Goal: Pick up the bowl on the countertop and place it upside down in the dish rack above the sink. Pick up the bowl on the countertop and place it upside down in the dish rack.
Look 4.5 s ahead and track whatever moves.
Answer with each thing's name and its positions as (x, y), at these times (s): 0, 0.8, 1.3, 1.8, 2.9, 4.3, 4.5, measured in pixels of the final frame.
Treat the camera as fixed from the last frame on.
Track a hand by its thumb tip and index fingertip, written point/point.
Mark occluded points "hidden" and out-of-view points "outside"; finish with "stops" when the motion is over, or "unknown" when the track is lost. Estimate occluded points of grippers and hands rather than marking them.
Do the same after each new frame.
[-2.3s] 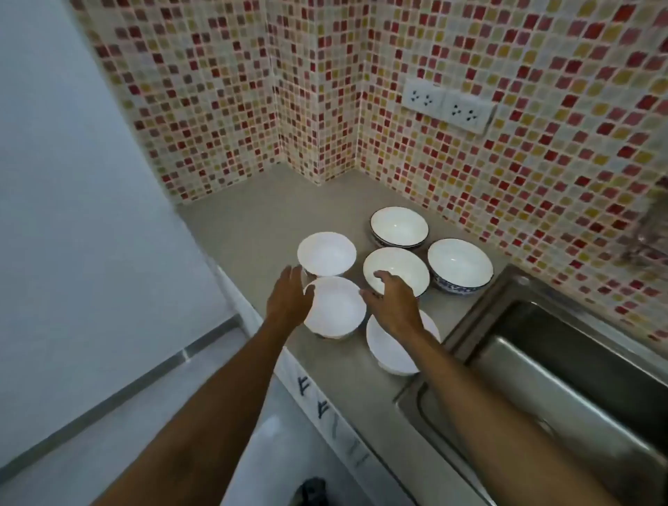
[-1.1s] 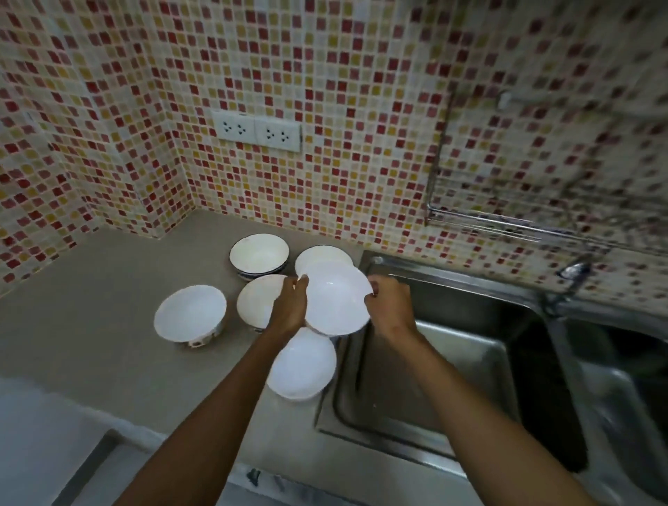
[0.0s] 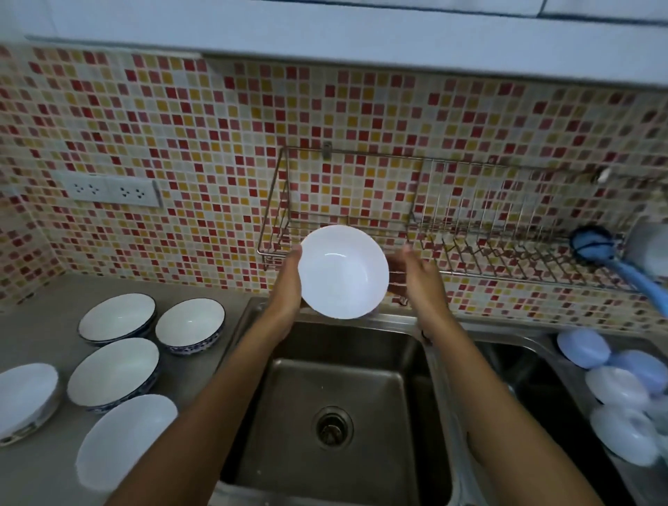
white bowl with colorful print: (343, 271) (383, 238) stops
white bowl with colorful print: (125, 442) (125, 442) (125, 442) (125, 442) (125, 442) (147, 431) (187, 395)
left hand: (301, 243)/(315, 244) (394, 258)/(387, 216) (387, 260)/(392, 228) (379, 250)/(377, 233) (352, 281)/(351, 250) (110, 436)/(124, 423) (160, 385)/(167, 377)
right hand: (404, 244)/(385, 255) (410, 250)/(423, 248) (412, 251)/(425, 246) (411, 253)/(423, 248) (405, 295)/(418, 258) (191, 421)/(201, 417) (227, 394)/(236, 387)

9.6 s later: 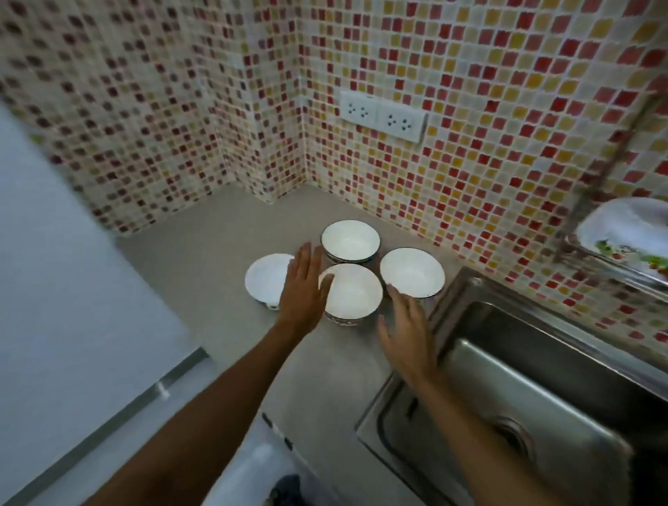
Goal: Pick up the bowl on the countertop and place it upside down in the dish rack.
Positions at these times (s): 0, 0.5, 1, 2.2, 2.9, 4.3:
white bowl with colorful print: (269, 280) (269, 280) (280, 277) (612, 377) outside outside
left hand: (330, 272)/(316, 246) (255, 278)/(243, 271) (246, 254)/(254, 255) (618, 328)/(597, 338) outside outside
right hand: (380, 318)/(391, 287) (290, 273)/(305, 269) (301, 261)/(307, 262) outside outside outside

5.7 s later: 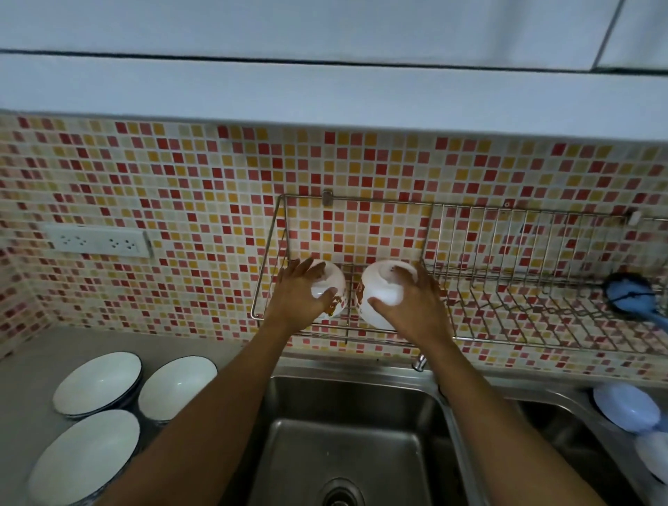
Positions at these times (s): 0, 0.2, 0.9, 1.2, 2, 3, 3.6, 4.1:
blue-patterned bowl with dark rim: (83, 458) (83, 458) (83, 458) (83, 458) (100, 460) (268, 438) (308, 393) (287, 288)
left hand: (335, 288)/(325, 265) (330, 281)/(322, 258) (319, 310)/(317, 285) (267, 375)/(258, 332) (52, 474)/(64, 465) (215, 400)/(243, 409) (263, 362)/(281, 365) (241, 256)/(242, 239)
right hand: (370, 300)/(394, 268) (375, 288)/(407, 257) (397, 311)/(416, 291) (324, 367)/(359, 343) (123, 466)/(137, 449) (299, 460)/(307, 443) (373, 359)/(367, 367) (371, 350)/(368, 322)

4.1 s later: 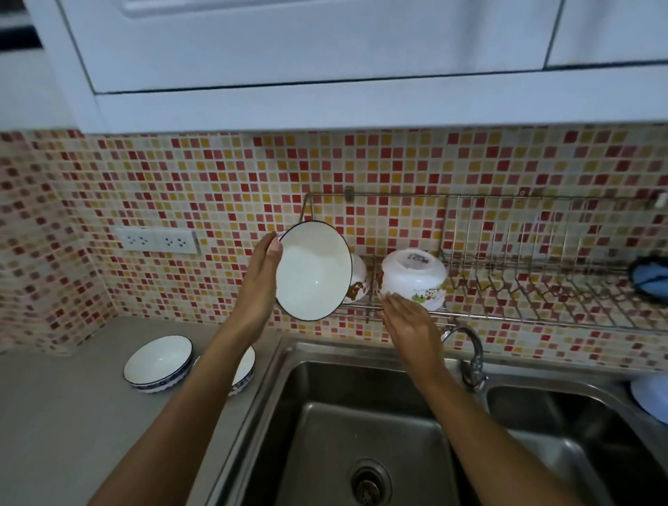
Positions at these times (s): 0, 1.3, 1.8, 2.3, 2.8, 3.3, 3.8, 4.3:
blue-patterned bowl with dark rim: (312, 270) (347, 253) (342, 269) (343, 273) (338, 275) stops
left hand: (273, 240)/(273, 229) (360, 285)/(361, 246) (360, 297)/(354, 250) (356, 296)/(356, 260) (347, 282)/(341, 256) (317, 320)/(317, 292) (254, 357)/(246, 328) (205, 361)/(199, 344)
right hand: (389, 330)/(386, 304) (379, 322)/(381, 304) (380, 316)/(381, 303) (382, 313)/(381, 303) (381, 321)/(384, 304) (375, 340)/(390, 303) (315, 363)/(343, 331) (226, 371)/(262, 357)

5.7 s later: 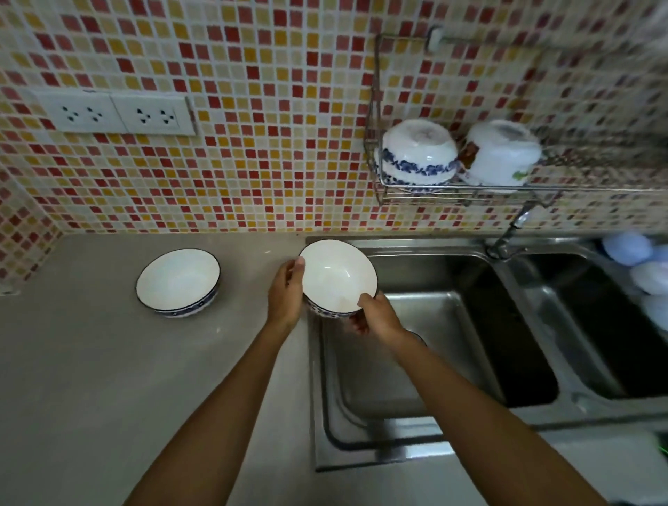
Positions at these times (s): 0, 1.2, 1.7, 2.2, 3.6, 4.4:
blue-patterned bowl with dark rim: (337, 278) (534, 184) (572, 67) (592, 69) (527, 146) (533, 149)
left hand: (302, 260)/(304, 260) (474, 149)/(482, 150) (563, 29)/(514, 19) (573, 118)/(576, 54) (530, 159)/(505, 127) (517, 156)/(494, 121)
right hand: (362, 305)/(356, 297) (560, 164)/(552, 152) (557, 171)/(550, 165) (553, 172)/(546, 167) (559, 169)/(552, 163) (558, 181)/(554, 162)

